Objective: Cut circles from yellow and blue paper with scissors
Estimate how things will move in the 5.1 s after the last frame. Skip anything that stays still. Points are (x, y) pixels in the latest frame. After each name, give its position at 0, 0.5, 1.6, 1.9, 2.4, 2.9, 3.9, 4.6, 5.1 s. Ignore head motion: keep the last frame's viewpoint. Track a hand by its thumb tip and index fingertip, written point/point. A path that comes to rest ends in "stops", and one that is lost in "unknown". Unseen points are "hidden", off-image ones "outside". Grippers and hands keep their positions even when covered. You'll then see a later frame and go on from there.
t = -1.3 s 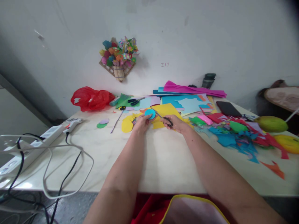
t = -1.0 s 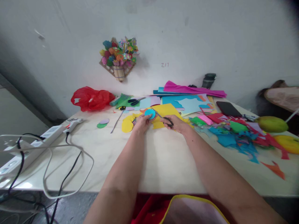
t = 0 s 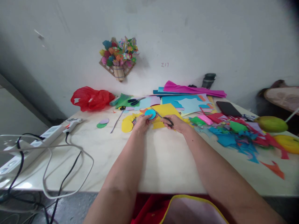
blue paper circle: (150, 114) (150, 114) (150, 112) (150, 113) (153, 115) (154, 118) (155, 119) (153, 115) (151, 114)
left hand: (153, 115)/(152, 112) (152, 114)/(152, 113) (152, 113)/(150, 112) (153, 113)/(152, 112) (156, 116)/(156, 115) (157, 119)/(155, 117) (158, 121)/(156, 119) (156, 117)/(155, 116) (153, 113)/(153, 116)
right hand: (160, 122)/(164, 123) (158, 121)/(165, 123) (157, 119)/(160, 123) (157, 119)/(161, 123) (163, 119)/(163, 123) (164, 121)/(165, 124) (163, 121)/(166, 124) (163, 119)/(168, 124) (167, 122)/(171, 119)

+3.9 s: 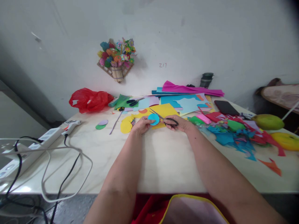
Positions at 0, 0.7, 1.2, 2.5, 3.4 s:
black-handled scissors: (165, 119) (166, 118) (167, 119) (182, 120) (182, 120)
blue paper circle: (154, 119) (151, 115) (150, 114) (160, 115) (163, 116)
left hand: (156, 121)/(155, 119) (154, 117)/(154, 117) (152, 113)/(152, 116) (160, 112)/(158, 119) (128, 116)/(127, 116)
right hand: (161, 122)/(165, 124) (162, 119)/(167, 124) (166, 122)/(170, 119) (156, 114)/(165, 119) (163, 117)/(164, 118)

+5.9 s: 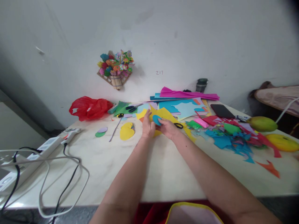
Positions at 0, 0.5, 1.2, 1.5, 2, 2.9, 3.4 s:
blue paper circle: (157, 120) (168, 113) (164, 119) (165, 119) (170, 116) (160, 122) (160, 123)
yellow paper sheet: (160, 116) (158, 110) (155, 111) (154, 112) (151, 118) stops
left hand: (153, 121)/(153, 111) (160, 123)/(164, 118) unknown
right hand: (155, 116)/(156, 119) (167, 109)/(167, 110) (164, 116)/(166, 118) (164, 117)/(167, 118) (169, 114)/(173, 114) (159, 122)/(162, 124) (159, 123)/(161, 126)

